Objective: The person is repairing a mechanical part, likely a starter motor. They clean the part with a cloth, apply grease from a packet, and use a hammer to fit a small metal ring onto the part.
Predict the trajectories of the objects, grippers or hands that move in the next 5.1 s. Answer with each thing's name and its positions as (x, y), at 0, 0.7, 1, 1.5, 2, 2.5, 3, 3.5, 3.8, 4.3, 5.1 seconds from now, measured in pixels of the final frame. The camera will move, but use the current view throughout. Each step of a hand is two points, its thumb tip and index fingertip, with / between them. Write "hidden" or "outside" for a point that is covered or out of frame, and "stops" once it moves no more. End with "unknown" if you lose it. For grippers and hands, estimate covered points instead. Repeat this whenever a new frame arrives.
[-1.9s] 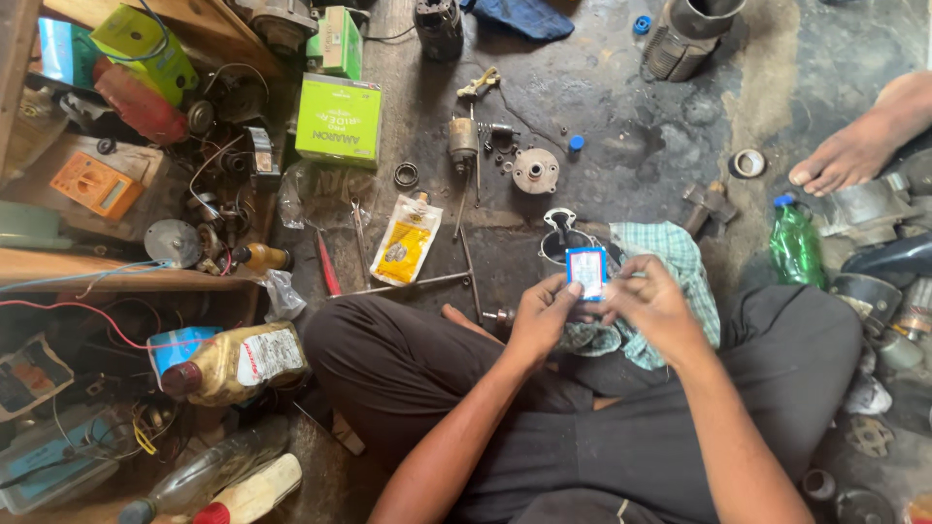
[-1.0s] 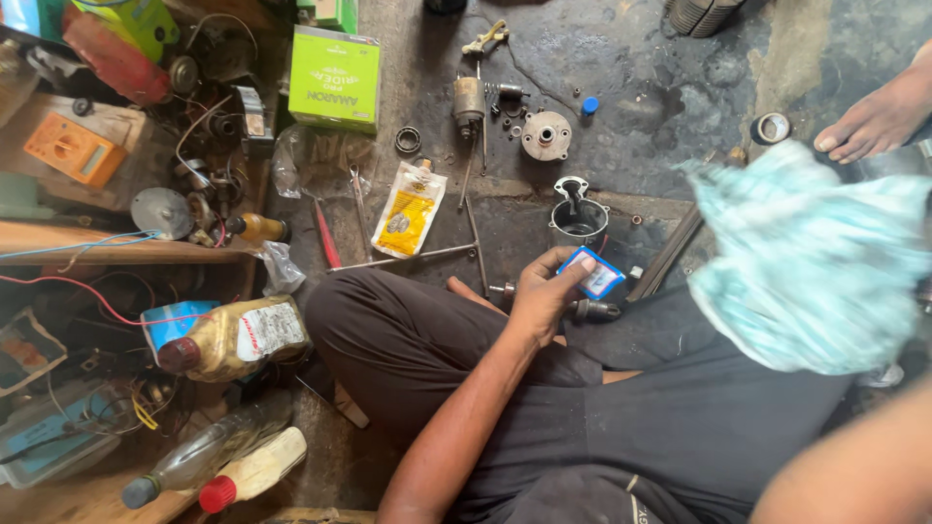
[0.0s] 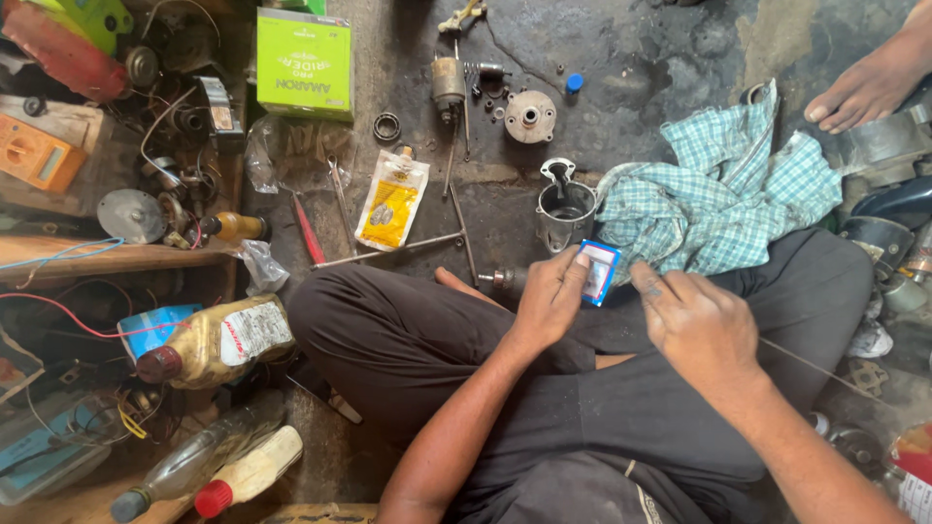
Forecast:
small blue and white packet: (597, 272) (603, 259) (606, 263) (606, 332) (651, 269) (628, 286) (634, 285) (664, 294) (644, 283) (540, 191) (592, 210)
yellow and grey hacksaw blade: (779, 349) (760, 353) (742, 358) (820, 285) (787, 265) stops
left hand: (577, 251)/(586, 263) (597, 248)/(601, 238) (600, 247)/(605, 244) (594, 310)/(604, 305) (663, 275)/(655, 279) (612, 246)/(616, 251) (611, 252)/(630, 248) (648, 275)/(669, 260) (642, 284)/(645, 253) (533, 198)/(528, 204) (571, 214)/(574, 214)
right hand: (659, 294)/(653, 268) (645, 281)/(638, 254) (636, 287)/(634, 262) (735, 224)/(739, 219) (670, 295)/(669, 291) (661, 322)/(655, 315) (679, 320)/(664, 312) (690, 313)/(683, 307) (679, 320)/(683, 311) (622, 278)/(620, 264) (646, 235)/(638, 233)

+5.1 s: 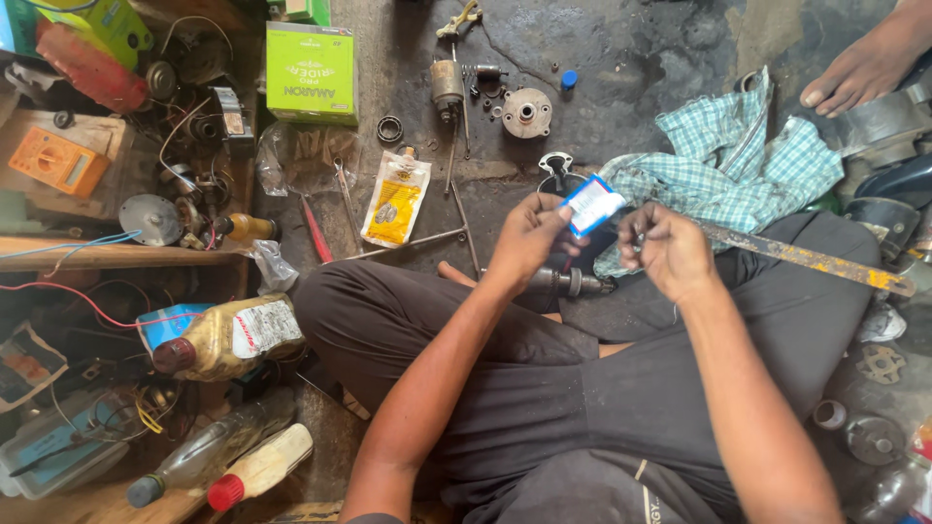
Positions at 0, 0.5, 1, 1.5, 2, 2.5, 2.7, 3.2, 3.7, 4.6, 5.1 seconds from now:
small blue and white packet: (591, 205) (608, 215) (614, 219) (612, 224) (611, 228) (605, 227) (623, 229) (510, 195) stops
starter armature with pinion gear: (550, 282) (550, 282) (550, 282) (550, 282) (550, 282) (550, 282) (550, 282) (550, 282) (581, 282) (598, 258) (633, 256)
left hand: (569, 209)/(573, 209) (586, 216)/(587, 217) (588, 223)/(592, 220) (587, 223)/(591, 223) (593, 231)/(591, 230) (591, 229)/(593, 229) (591, 227)/(593, 226) (549, 262)/(546, 241) (562, 299)/(592, 261) (622, 267)/(615, 246) (643, 272)/(640, 252)
right hand: (644, 227)/(637, 226) (623, 230)/(619, 218) (612, 237)/(621, 219) (605, 240)/(616, 224) (605, 243)/(619, 220) (601, 241)/(609, 229) (615, 238)/(617, 228) (663, 242)/(667, 235) (750, 193)/(751, 191) (699, 246)/(693, 247) (684, 253)/(688, 247)

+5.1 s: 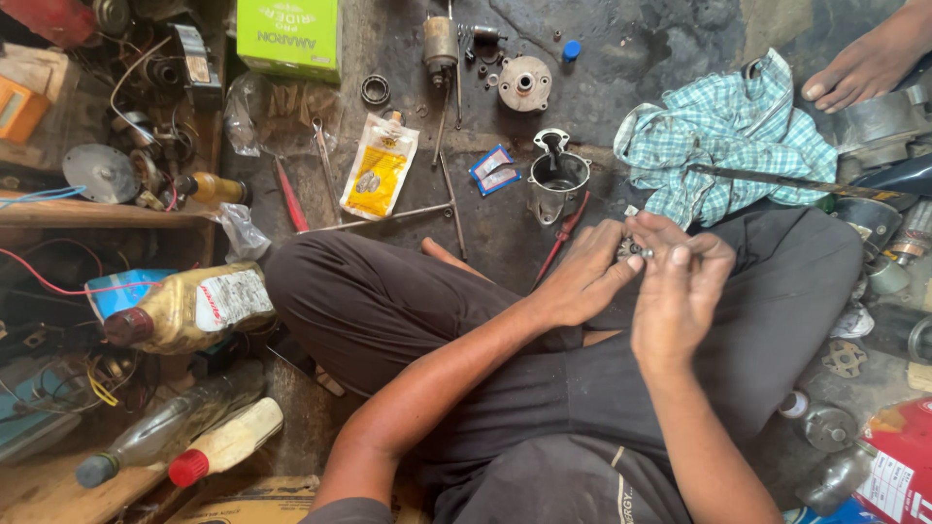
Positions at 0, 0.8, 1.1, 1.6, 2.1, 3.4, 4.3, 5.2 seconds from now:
starter armature with pinion gear: (629, 247) (632, 255) (629, 253) (632, 244) (602, 269) (618, 271) (620, 269) (630, 276)
small metal ring: (645, 253) (642, 258) (642, 261) (643, 264) (644, 267) (648, 276) hidden (629, 280)
left hand: (637, 264)/(633, 241) (642, 261)/(638, 250) (634, 258)/(641, 243) (631, 253)/(637, 243) (633, 272)/(610, 272) (650, 280)/(619, 277) (652, 293)/(621, 274) (658, 299)/(634, 278)
right hand: (683, 247)/(687, 241) (664, 267)/(674, 268) (649, 272)/(658, 270) (713, 246)/(716, 242) (663, 263)/(668, 253) (654, 276)/(648, 263) (676, 295)/(714, 278) (666, 292)/(680, 261)

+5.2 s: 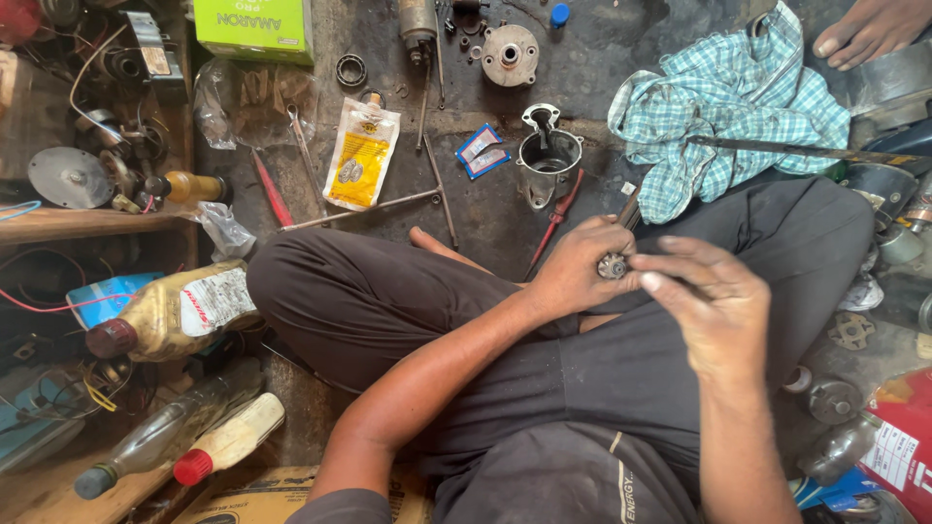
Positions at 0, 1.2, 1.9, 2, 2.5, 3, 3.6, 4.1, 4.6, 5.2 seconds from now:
teal checked cloth: (727, 112) (727, 112) (727, 112) (727, 112) (727, 112) (727, 112) (727, 112) (727, 112) (755, 82) (818, 61)
starter armature with pinion gear: (612, 266) (608, 263) (613, 252) (614, 250) (620, 254) (624, 249) (609, 245) (618, 257) (614, 249) (597, 245)
small metal ring: (616, 265) (608, 261) (615, 249) (616, 247) (620, 248) (624, 249) (621, 252) (618, 255) (614, 248) (598, 244)
wooden-handled hammer: (631, 210) (631, 210) (631, 210) (631, 210) (631, 210) (631, 210) (631, 210) (631, 210) (631, 210) (763, 188)
left hand: (647, 282)/(622, 261) (632, 279)/(628, 246) (618, 267)/(627, 240) (621, 269)/(629, 238) (627, 272)/(638, 240) (640, 263)/(635, 244) (630, 257)/(626, 242) (639, 267)/(634, 258) (625, 264)/(628, 252) (614, 259)/(620, 240)
right hand: (655, 277)/(669, 242) (621, 275)/(622, 260) (620, 268)/(622, 256) (621, 268)/(624, 255) (629, 265)/(637, 253) (745, 279)/(769, 267) (851, 361)/(858, 360) (646, 181)/(658, 170) (686, 122)/(715, 100) (754, 232)/(828, 179)

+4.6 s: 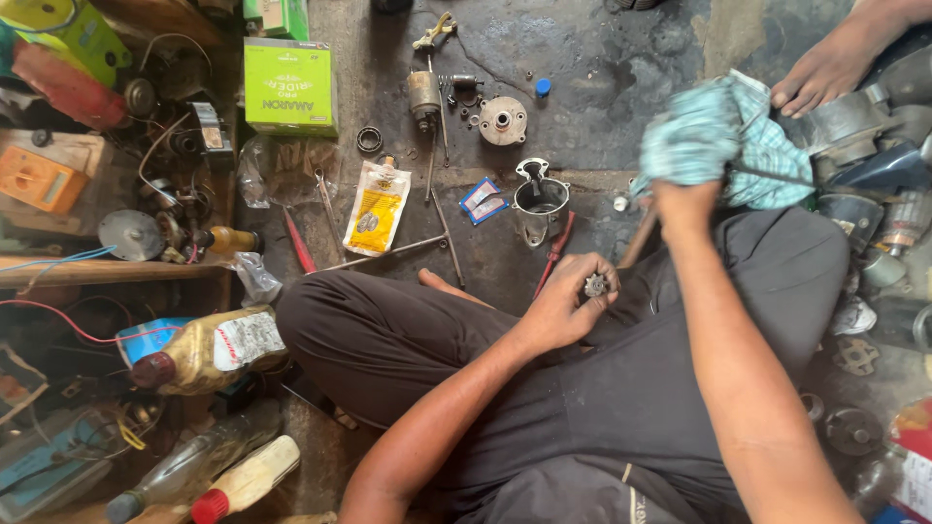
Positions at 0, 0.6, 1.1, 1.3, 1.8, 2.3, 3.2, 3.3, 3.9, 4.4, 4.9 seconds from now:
teal checked cloth: (717, 143) (748, 124) (682, 208) (682, 208) (702, 207) (716, 243) (668, 238) (676, 237) (677, 231) (654, 224) (654, 224)
starter armature with pinion gear: (596, 285) (579, 282) (581, 275) (581, 275) (488, 269) (451, 266) (453, 266) (484, 258) (565, 243) (571, 254) (571, 257)
small metal ring: (596, 284) (580, 280) (581, 274) (581, 273) (485, 269) (445, 267) hidden hidden (565, 242) (571, 254) hidden
wooden-handled hammer: (639, 237) (724, 228) (761, 421) (709, 436) (705, 416) (705, 416) (705, 416) (705, 416) (705, 416) (705, 416) (706, 395)
left hand: (607, 299)/(608, 287) (595, 294)/(599, 276) (604, 273)/(595, 263) (600, 272)/(593, 265) (517, 250)/(513, 252) (478, 243)/(480, 245) (482, 243)/(480, 246) (511, 242)/(506, 246) (585, 238)/(581, 229) (604, 242)/(582, 250) (597, 245)/(578, 253)
right hand: (661, 178)/(686, 159) (721, 267)/(778, 219) (735, 464)/(752, 434) (708, 462)/(730, 433) (622, 208)/(580, 170) (639, 289)/(640, 284) (568, 245)/(566, 231) (566, 245)/(564, 230) (574, 246)/(568, 237) (702, 361)/(735, 356) (698, 406)/(707, 386)

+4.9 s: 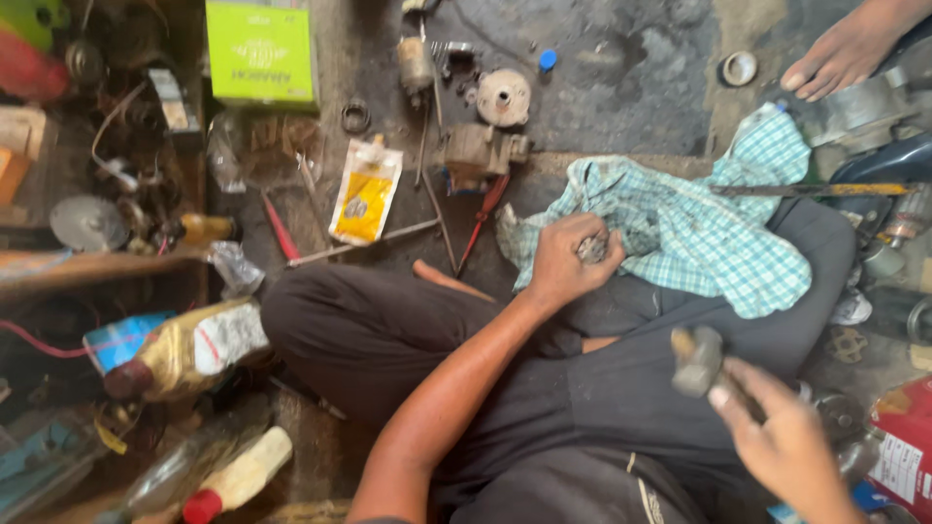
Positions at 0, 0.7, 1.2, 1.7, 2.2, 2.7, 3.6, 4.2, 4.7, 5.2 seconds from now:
wooden-handled hammer: (722, 384) (653, 280) (708, 293) (675, 266) (702, 397) (695, 425) (695, 425) (695, 425) (695, 425) (677, 416)
left hand: (619, 237)/(599, 245) (613, 254)/(603, 237) (612, 242)/(597, 239) (614, 246)/(601, 235) (622, 237)/(600, 245) (618, 252)/(604, 243) (609, 271)/(607, 241) (600, 265)/(606, 243) (596, 260)/(608, 248) (603, 266)/(610, 248)
right hand: (713, 395)/(721, 375) (635, 291)/(654, 273) (662, 294)/(683, 276) (648, 274)/(668, 265) (683, 415)/(683, 392) (628, 271)/(620, 241) (621, 258)/(615, 251) (616, 257)/(617, 246) (642, 259)/(636, 250) (669, 437)/(674, 371)

